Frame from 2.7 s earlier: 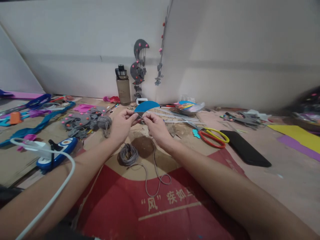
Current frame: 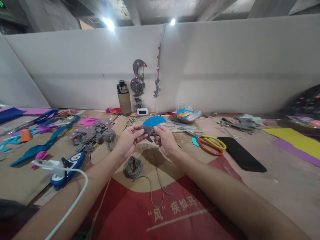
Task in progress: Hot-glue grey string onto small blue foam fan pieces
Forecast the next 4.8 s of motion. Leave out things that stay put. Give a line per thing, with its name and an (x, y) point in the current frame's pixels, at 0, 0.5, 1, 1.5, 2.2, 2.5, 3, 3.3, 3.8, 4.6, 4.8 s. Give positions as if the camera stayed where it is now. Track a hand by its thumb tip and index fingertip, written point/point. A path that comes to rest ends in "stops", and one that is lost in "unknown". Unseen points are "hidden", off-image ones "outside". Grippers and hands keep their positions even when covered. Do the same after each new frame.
blue foam fan piece: (153, 122) (151, 122) (152, 122) (153, 124) (145, 126) (141, 126) (142, 127) (141, 125) (142, 125) (138, 121) (139, 122)
grey string: (156, 167) (157, 167) (158, 168) (157, 165) (159, 173) (157, 166) stops
left hand: (144, 130)/(144, 127) (142, 128)/(142, 129) (145, 130)/(145, 130) (145, 131)/(145, 131) (149, 135)/(150, 138) (147, 133)/(144, 133) (148, 133)/(145, 134) (145, 131)/(141, 132) (145, 131)/(142, 131) (140, 128)/(138, 129) (142, 129)/(139, 130)
right hand: (154, 126)/(156, 131) (152, 128)/(152, 131) (153, 128)/(151, 131) (153, 129)/(152, 133) (150, 133)/(147, 134) (151, 133)/(151, 133) (152, 131)/(151, 133) (152, 131)/(152, 132) (154, 129)/(154, 132) (148, 130)/(148, 131) (148, 129)/(149, 133)

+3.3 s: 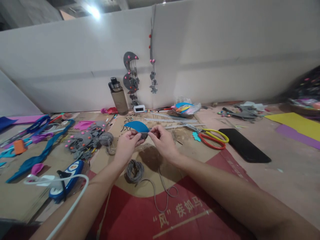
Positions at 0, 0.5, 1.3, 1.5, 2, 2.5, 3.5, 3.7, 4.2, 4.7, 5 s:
blue foam fan piece: (138, 127) (140, 126) (134, 124) (135, 125) (134, 126) stops
left hand: (143, 133)/(139, 134) (143, 133)/(140, 133) (138, 131)/(135, 131) (139, 132)/(136, 133) (135, 132)/(134, 129) (137, 133)/(137, 131) (134, 131)/(135, 129) (134, 132)/(134, 131) (133, 132)/(135, 130) (135, 132)/(135, 132) (135, 132)/(136, 132)
right hand: (150, 133)/(151, 133) (152, 130)/(152, 133) (146, 132)/(146, 132) (146, 131)/(148, 135) (144, 136)/(145, 128) (145, 138)/(145, 131) (151, 133)/(155, 134) (152, 136)/(156, 134) (153, 132)/(157, 133) (149, 136)/(155, 135) (150, 139)/(155, 138)

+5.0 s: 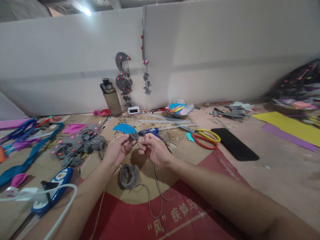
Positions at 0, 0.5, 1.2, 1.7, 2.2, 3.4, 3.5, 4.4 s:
right hand: (143, 142)/(149, 142) (141, 144)/(146, 144) (140, 144)/(144, 145) (140, 148)/(146, 147) (139, 147)/(144, 147) (139, 145)/(141, 148) (138, 145)/(141, 148) (141, 147)/(146, 146)

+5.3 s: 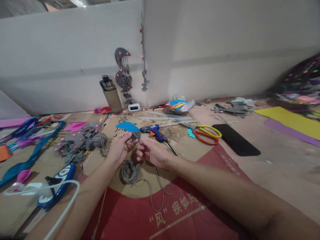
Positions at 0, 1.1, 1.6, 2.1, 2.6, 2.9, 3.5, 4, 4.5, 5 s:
blue foam fan piece: (129, 127) (129, 126) (129, 126) (128, 127) (124, 126) (121, 124) (120, 123) (117, 122) stops
blue hot glue gun: (154, 129) (154, 129) (154, 129) (154, 129) (154, 129) (151, 130) (157, 119) (144, 127) (143, 130) (143, 130)
grey string: (157, 169) (156, 169) (157, 169) (157, 169) (155, 166) (153, 161) (152, 162) stops
left hand: (132, 133)/(132, 135) (133, 133)/(132, 134) (133, 133)/(132, 134) (132, 133)/(132, 134) (129, 131)/(128, 133) (126, 129)/(125, 132) (126, 129)/(124, 130) stops
right hand: (141, 140)/(143, 144) (139, 145)/(143, 143) (141, 143)/(145, 144) (140, 139)/(141, 145) (142, 137)/(142, 143) (153, 131)/(158, 128) (156, 128)/(157, 123) (145, 137)/(143, 133) (144, 138)/(143, 136) (145, 138)/(143, 133)

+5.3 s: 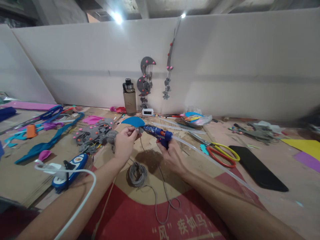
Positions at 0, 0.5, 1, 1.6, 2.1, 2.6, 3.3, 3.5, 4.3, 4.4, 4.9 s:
blue hot glue gun: (162, 134) (163, 133) (164, 133) (163, 133) (164, 132) (164, 132) (169, 130) (167, 130) (162, 133) (163, 132) (167, 131)
right hand: (159, 142)/(157, 137) (160, 141)/(159, 137) (161, 140)/(159, 137) (160, 141)/(160, 139) (161, 140)/(160, 137) (161, 141)/(161, 137) (163, 138)/(163, 135) unknown

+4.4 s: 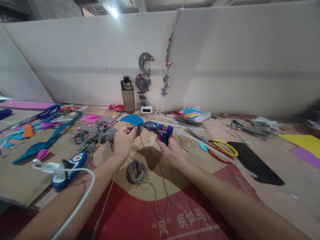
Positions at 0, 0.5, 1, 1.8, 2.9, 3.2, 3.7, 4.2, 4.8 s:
blue foam fan piece: (133, 120) (130, 119) (131, 119) (134, 120) (133, 120) (131, 119) (136, 121) (140, 123) (139, 123)
blue hot glue gun: (162, 129) (166, 128) (164, 129) (160, 130) (165, 133) (166, 134) (173, 139) (173, 139) hidden

